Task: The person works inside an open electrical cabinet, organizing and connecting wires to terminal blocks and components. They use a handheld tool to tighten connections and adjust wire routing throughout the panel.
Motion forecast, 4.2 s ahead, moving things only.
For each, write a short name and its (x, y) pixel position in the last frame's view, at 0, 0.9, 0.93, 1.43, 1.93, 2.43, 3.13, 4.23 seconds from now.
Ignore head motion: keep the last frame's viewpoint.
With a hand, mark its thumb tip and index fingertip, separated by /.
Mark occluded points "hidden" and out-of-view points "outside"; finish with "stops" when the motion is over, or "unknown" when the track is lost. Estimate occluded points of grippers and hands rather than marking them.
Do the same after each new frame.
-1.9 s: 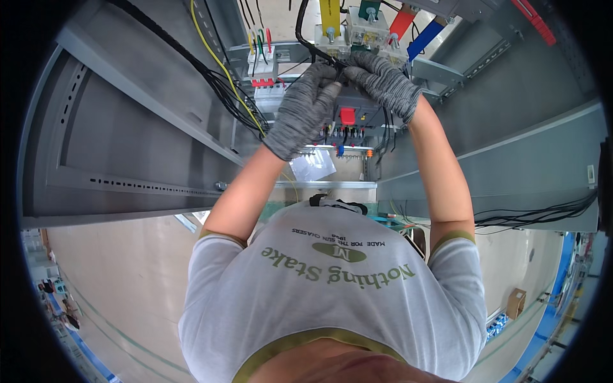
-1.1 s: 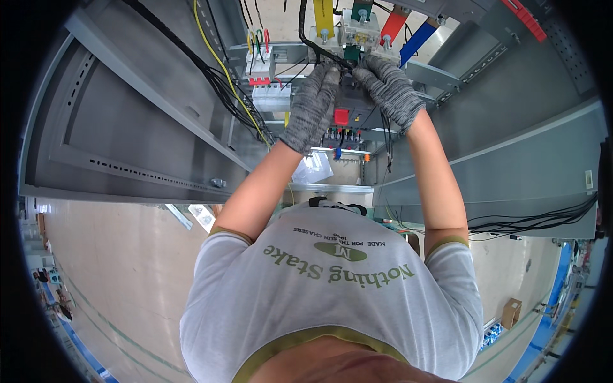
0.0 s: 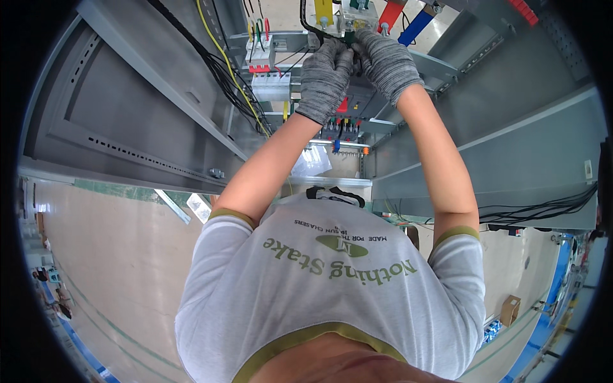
bundle of black wires: (349, 44) (388, 93) (389, 94) (393, 104) (393, 84) (356, 52) (351, 50) (325, 49)
left hand: (353, 52)/(347, 51) (388, 165)/(389, 150) (391, 164)/(391, 149) (406, 161)/(398, 155) (362, 151)/(364, 144) (285, 151)/(286, 143) (289, 181)/(295, 181) (177, 70)/(167, 42)
right hand: (357, 46)/(359, 40) (345, 38)/(340, 42) (345, 38)/(340, 40) (343, 42)/(341, 43) (344, 38)/(339, 39) (347, 42)/(344, 50) (347, 40)/(344, 51) (328, 44)/(324, 51)

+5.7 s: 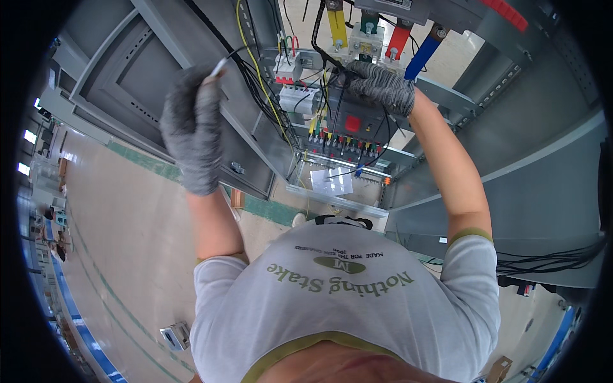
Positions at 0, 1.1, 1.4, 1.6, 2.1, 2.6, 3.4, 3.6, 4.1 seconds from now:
bundle of black wires: (345, 73) (348, 74) (346, 73) (346, 74) (350, 70) (357, 70) (358, 77) (355, 80) (362, 81)
left hand: (211, 81)/(211, 69) (337, 124)/(338, 114) (344, 130)/(339, 115) (336, 125)/(335, 112) (285, 140)/(282, 126) (356, 81)/(352, 73) (347, 68)/(358, 67) (344, 70)/(354, 74) (313, 177)/(320, 162)
right hand: (349, 85)/(342, 77) (347, 87)/(345, 82) (348, 82)/(345, 79) (343, 85)/(342, 76) (354, 78)/(351, 82) (358, 70)/(357, 74) (368, 66)/(369, 61) (367, 66)/(365, 64) (366, 62)/(361, 59)

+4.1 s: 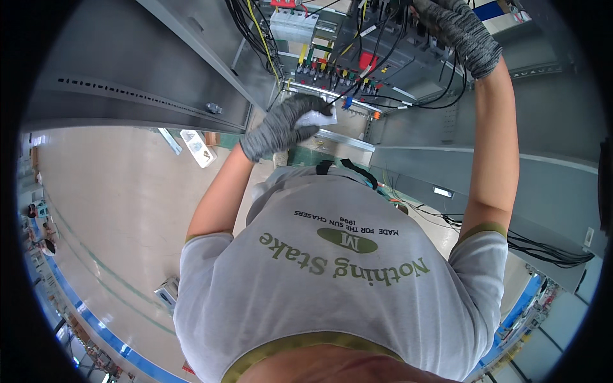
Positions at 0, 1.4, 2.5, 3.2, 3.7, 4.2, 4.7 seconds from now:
bundle of black wires: (402, 19) (394, 8) (403, 1) (402, 2) (396, 6) (389, 2) (387, 5)
left hand: (319, 127)/(328, 107) (264, 126)/(274, 128) (358, 43)/(355, 32) (339, 30)/(346, 31) (400, 7)/(397, 11) (384, 9)/(372, 3) (384, 8)/(379, 3)
right hand: (417, 0)/outside (410, 0)/outside outside/(412, 2) (415, 0)/outside outside outside (396, 7)/(395, 2)

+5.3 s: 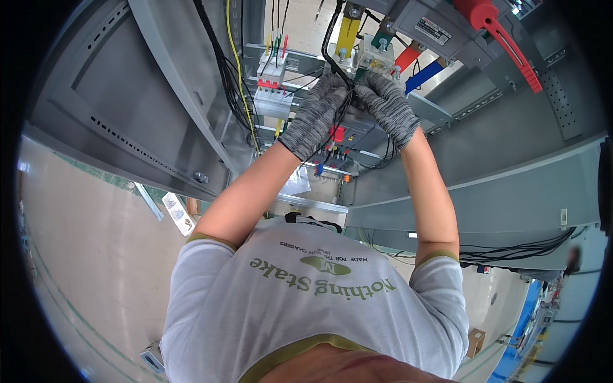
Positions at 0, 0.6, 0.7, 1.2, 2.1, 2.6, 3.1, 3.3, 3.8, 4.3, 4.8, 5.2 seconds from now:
left hand: (348, 93)/(351, 86) (338, 103)/(332, 91) (344, 104)/(336, 98) (353, 119)/(350, 108) (336, 102)/(337, 89) (330, 103)/(334, 89) (333, 105)/(335, 91) (333, 104)/(335, 90) (335, 104)/(340, 90) (342, 97)/(332, 87) (347, 89)/(360, 73) (350, 127)/(351, 112)
right hand: (358, 89)/(357, 82) (352, 93)/(354, 88) (350, 91)/(352, 86) (353, 99)/(348, 91) (356, 87)/(348, 94) (350, 91)/(341, 94) (350, 99)/(356, 103) (353, 99)/(350, 101) (357, 92)/(350, 100) (352, 94)/(353, 87) (356, 90)/(357, 83) (345, 90)/(344, 86)

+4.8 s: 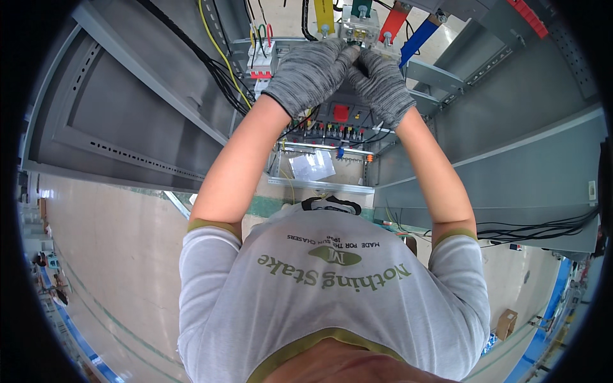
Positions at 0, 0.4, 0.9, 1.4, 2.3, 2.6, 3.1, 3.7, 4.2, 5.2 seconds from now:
bundle of black wires: (352, 61) (328, 69) (328, 76) (341, 71) (341, 71) (343, 77) (332, 75) (350, 70) (355, 72) (372, 74)
left hand: (336, 66)/(347, 47) (344, 105)/(344, 89) (319, 76)/(331, 69) (336, 83)/(339, 69) (340, 81)/(343, 72) (346, 91)/(344, 79) (340, 105)/(355, 119) (328, 59)/(339, 48) (339, 71)/(351, 64) (364, 70)/(362, 62)
right hand: (347, 66)/(348, 58) (333, 67)/(334, 63) (344, 76)/(338, 67) (349, 89)/(343, 71) (354, 83)/(346, 79) (345, 86)/(348, 78) (346, 96)/(342, 78) (359, 74)/(364, 70) (360, 77)/(363, 77) (376, 87)/(378, 83)

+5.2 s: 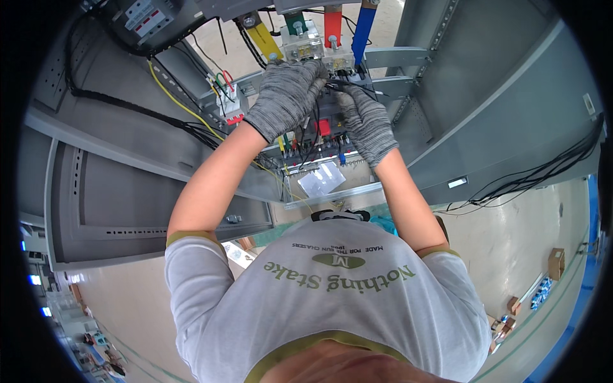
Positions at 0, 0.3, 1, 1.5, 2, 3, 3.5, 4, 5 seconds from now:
bundle of black wires: (331, 83) (332, 83) (344, 87) (342, 74) (341, 82) (346, 77) (344, 81) (348, 71) (322, 65)
left hand: (322, 83)/(318, 75) (325, 81)/(321, 70) (335, 90)/(334, 78) (335, 74)/(334, 69) (333, 85)/(337, 75) (338, 82)/(333, 77) (338, 86)/(337, 76) (342, 73)/(338, 67) (294, 61)/(294, 52)
right hand: (339, 94)/(341, 89) (337, 93)/(335, 90) (360, 84)/(357, 84) (347, 77)/(340, 74) (354, 88)/(355, 85) (350, 87)/(349, 78) (354, 87)/(355, 78) (356, 80)/(352, 69) (354, 63)/(350, 58)

